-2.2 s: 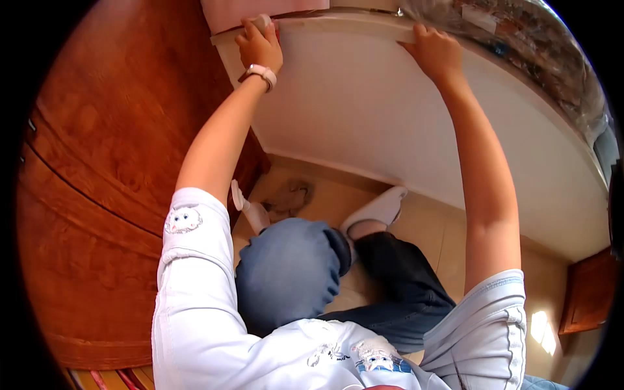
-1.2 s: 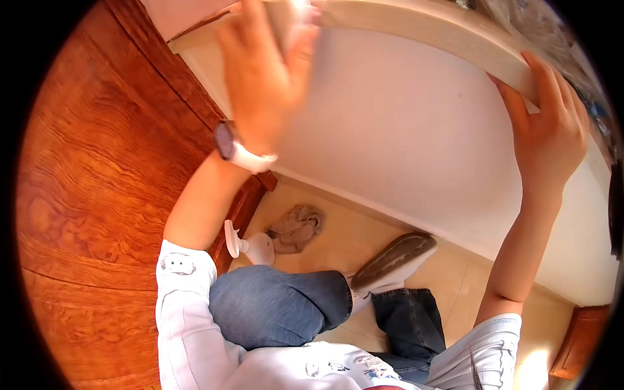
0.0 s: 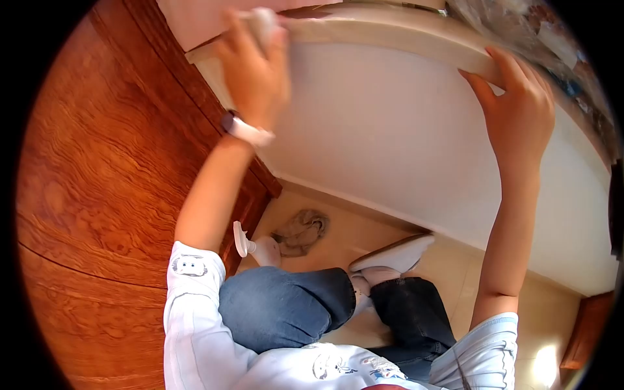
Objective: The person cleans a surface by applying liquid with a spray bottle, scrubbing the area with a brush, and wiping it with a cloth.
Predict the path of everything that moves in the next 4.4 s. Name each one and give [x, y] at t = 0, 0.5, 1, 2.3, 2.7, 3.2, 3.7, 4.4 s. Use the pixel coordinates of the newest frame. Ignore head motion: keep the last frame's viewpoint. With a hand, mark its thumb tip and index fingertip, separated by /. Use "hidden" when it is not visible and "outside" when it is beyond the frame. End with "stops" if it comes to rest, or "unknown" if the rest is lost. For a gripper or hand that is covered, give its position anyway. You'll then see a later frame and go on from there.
white scrub brush with red bristles: [262, 34] [286, 46] [259, 43] [258, 70] [295, 55] [296, 56] [278, 45] [284, 48]
left hand: [297, 36]/[242, 12] [303, 44]/[249, 13] [281, 38]/[223, 21] [256, 38]/[216, 35] [314, 48]/[265, 25] [325, 50]/[280, 31] [299, 38]/[257, 14] [307, 35]/[254, 12]
right hand: [475, 74]/[492, 54] [478, 68]/[493, 47] [476, 70]/[490, 48] [480, 76]/[490, 53] [483, 73]/[494, 51] [485, 73]/[496, 53] [482, 73]/[494, 52] [496, 83]/[505, 66]

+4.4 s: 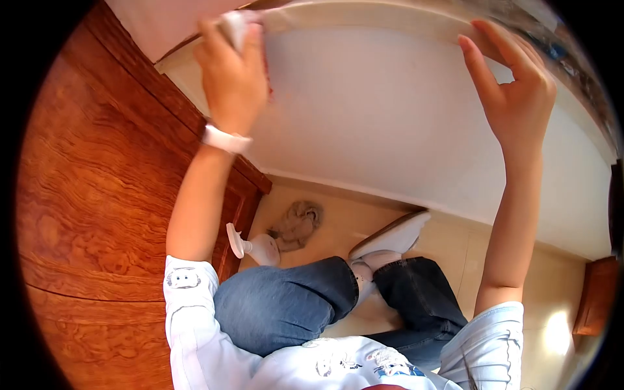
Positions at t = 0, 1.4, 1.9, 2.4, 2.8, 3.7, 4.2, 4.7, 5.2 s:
white scrub brush with red bristles: [244, 44] [226, 69] [227, 66] [237, 103] [298, 232] [301, 258] stops
gray fuzzy cloth: [297, 225] [297, 225] [297, 225] [297, 225] [297, 225] [292, 220] [164, 116] [203, 53] [327, 19]
left hand: [263, 27]/[210, 15] [232, 33]/[182, 30] [232, 36]/[173, 28] [258, 78]/[238, 52] [305, 228]/[305, 211] [304, 221]/[304, 204] [180, 121]/[154, 106] [187, 34]/[190, 17] [301, 12]/outside
right hand: [466, 44]/[474, 25] [435, 37]/[470, 16] [435, 37]/[470, 17] [434, 37]/[469, 16] [435, 36]/[472, 16] [457, 36]/[479, 17] [469, 46]/[488, 26] [471, 51]/[486, 27] [469, 46]/[485, 22]

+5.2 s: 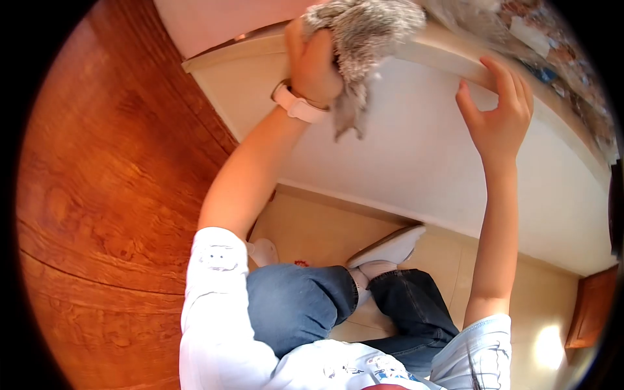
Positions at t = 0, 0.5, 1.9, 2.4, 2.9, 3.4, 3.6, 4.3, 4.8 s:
gray fuzzy cloth: [361, 49] [285, 165] [366, 212] [336, 206] [345, 210] [339, 190] [359, 205] [364, 247] [372, 218]
left hand: [341, 40]/[342, 8] [254, 111]/[268, 107] [368, 196]/[393, 184] [328, 186]/[346, 188] [323, 181]/[342, 176] [328, 169]/[341, 150] [336, 185]/[365, 174] [360, 253]/[374, 223] [378, 225]/[392, 194]
right hand: [468, 80]/[482, 61] [475, 81]/[485, 62] [495, 102]/[486, 63] [387, 196]/[379, 156] [378, 208]/[370, 190] [343, 224]/[343, 224] [348, 217]/[339, 214] [361, 283]/[361, 279] outside

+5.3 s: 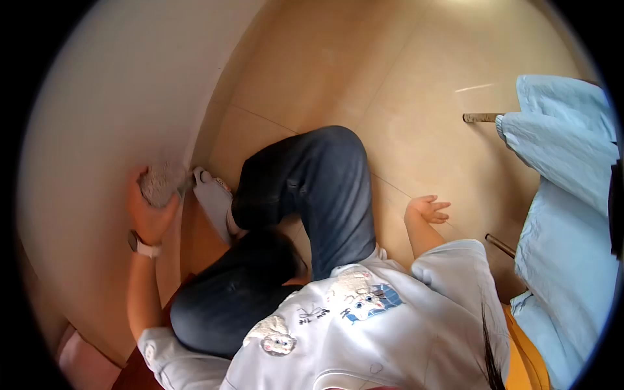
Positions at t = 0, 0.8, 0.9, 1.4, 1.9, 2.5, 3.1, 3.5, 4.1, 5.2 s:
white scrub brush with red bristles: [236, 279] [236, 279] [236, 279] [236, 279] [236, 279] [236, 279] [247, 268] [257, 265] [252, 210] [244, 188]
gray fuzzy cloth: [164, 182] [234, 244] [235, 245] [234, 234] [223, 244] stops
white spray bottle: [209, 322] [209, 322] [209, 322] [209, 322] [209, 322] [200, 319] [210, 315] [214, 306] [166, 273] [178, 250]
left hand: [167, 191]/[146, 166] [229, 255]/[228, 233] [232, 256]/[229, 234] [235, 243]/[216, 227] [227, 294]/[229, 311] [219, 296]/[214, 301] [233, 296]/[229, 297] [235, 297]/[229, 298] [193, 233]/[184, 227] [228, 232]/[225, 222]
right hand: [430, 208]/[440, 219] [417, 211]/[428, 217] [417, 207]/[428, 213] [404, 192]/[416, 197] [263, 130]/[261, 115] [246, 267]/[247, 270] [254, 263]/[249, 263] [260, 261]/[250, 261] [248, 215]/[249, 209] [244, 200]/[242, 189]

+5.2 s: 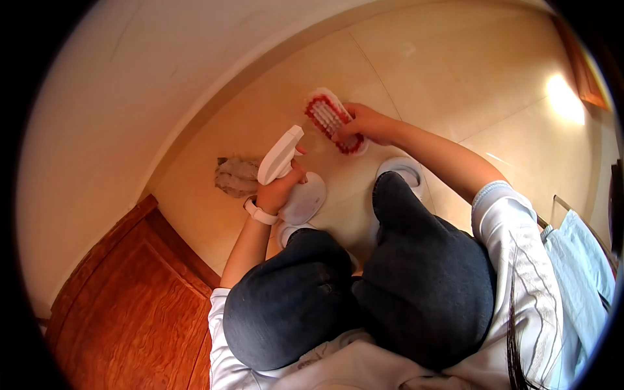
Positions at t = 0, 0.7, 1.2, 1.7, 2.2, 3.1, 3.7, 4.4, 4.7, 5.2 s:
white scrub brush with red bristles: [335, 122] [319, 147] [314, 140] [262, 48] [333, 34] [298, 43] [344, 32] [379, 7] [365, 12] [405, 7]
white spray bottle: [293, 180] [292, 190] [290, 186] [291, 182] [298, 194] [307, 164] [307, 160] [310, 162] [307, 164] [305, 165]
left hand: [302, 169]/[304, 152] [302, 177]/[300, 171] [293, 169]/[291, 159] [296, 166]/[293, 154] [304, 180]/[302, 165] [314, 169]/[308, 155] [312, 164]/[307, 147] [312, 169]/[308, 150] [309, 174]/[305, 155] [308, 174]/[311, 169]
right hand: [337, 138]/[330, 121] [320, 161]/[298, 135] [319, 129]/[304, 144] [284, 66]/[263, 42] [326, 56]/[323, 26] [314, 75]/[290, 52] [351, 48]/[349, 14] [373, 28]/outside [364, 34]/outside [379, 19]/outside

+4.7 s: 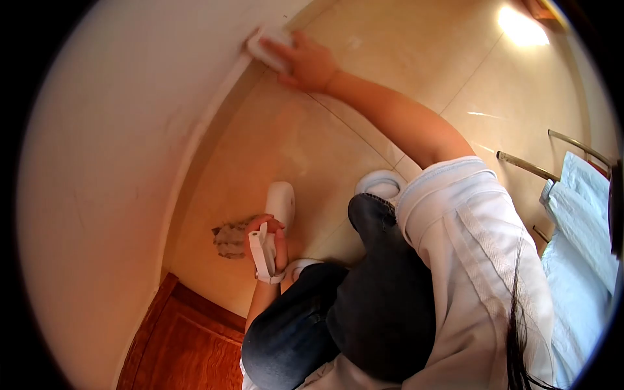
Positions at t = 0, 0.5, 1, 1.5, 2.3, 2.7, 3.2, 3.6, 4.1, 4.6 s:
white scrub brush with red bristles: [272, 49] [308, 22] [266, 65] [304, 29] [248, 86] [261, 63] [251, 76] [241, 91] [238, 98] [233, 101]
white spray bottle: [272, 226] [272, 227] [274, 228] [272, 229] [278, 227] [278, 225] [282, 224] [283, 222] [288, 227] [288, 234]
left hand: [278, 233]/[268, 219] [279, 233]/[279, 229] [281, 232]/[279, 227] [280, 235]/[279, 229] [286, 229]/[283, 227] [286, 230]/[284, 227] [294, 223]/[290, 221] [295, 222]/[289, 218] [297, 227]/[295, 226] [300, 240]/[299, 238]
right hand: [278, 74]/[261, 40] [287, 50]/[292, 13] [269, 91]/[253, 57] [289, 53]/[296, 15] [254, 100]/[242, 62] [256, 98]/[238, 65] [252, 103]/[239, 66] [250, 116]/[224, 89] [243, 116]/[222, 90] [233, 128]/[218, 95]

